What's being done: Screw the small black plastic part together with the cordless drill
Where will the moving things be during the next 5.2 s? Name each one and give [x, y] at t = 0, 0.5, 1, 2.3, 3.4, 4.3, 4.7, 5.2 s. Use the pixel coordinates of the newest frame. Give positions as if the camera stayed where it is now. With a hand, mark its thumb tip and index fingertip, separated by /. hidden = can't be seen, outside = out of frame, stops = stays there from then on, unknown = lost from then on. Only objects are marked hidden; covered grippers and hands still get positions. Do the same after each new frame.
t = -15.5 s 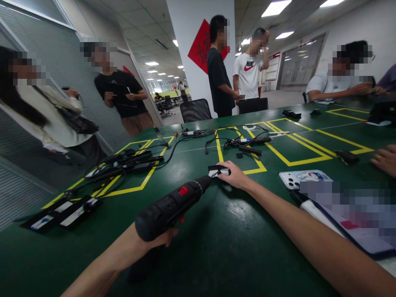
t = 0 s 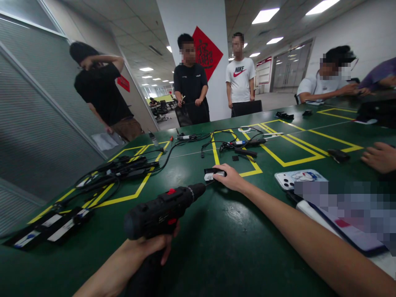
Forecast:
left hand: [170, 233]/[176, 221] [170, 233]/[176, 221] [173, 231]/[176, 221] [174, 230]/[176, 217] [176, 238]/[177, 228] [179, 235]/[178, 227] [174, 234]/[178, 228] [175, 236]/[179, 227]

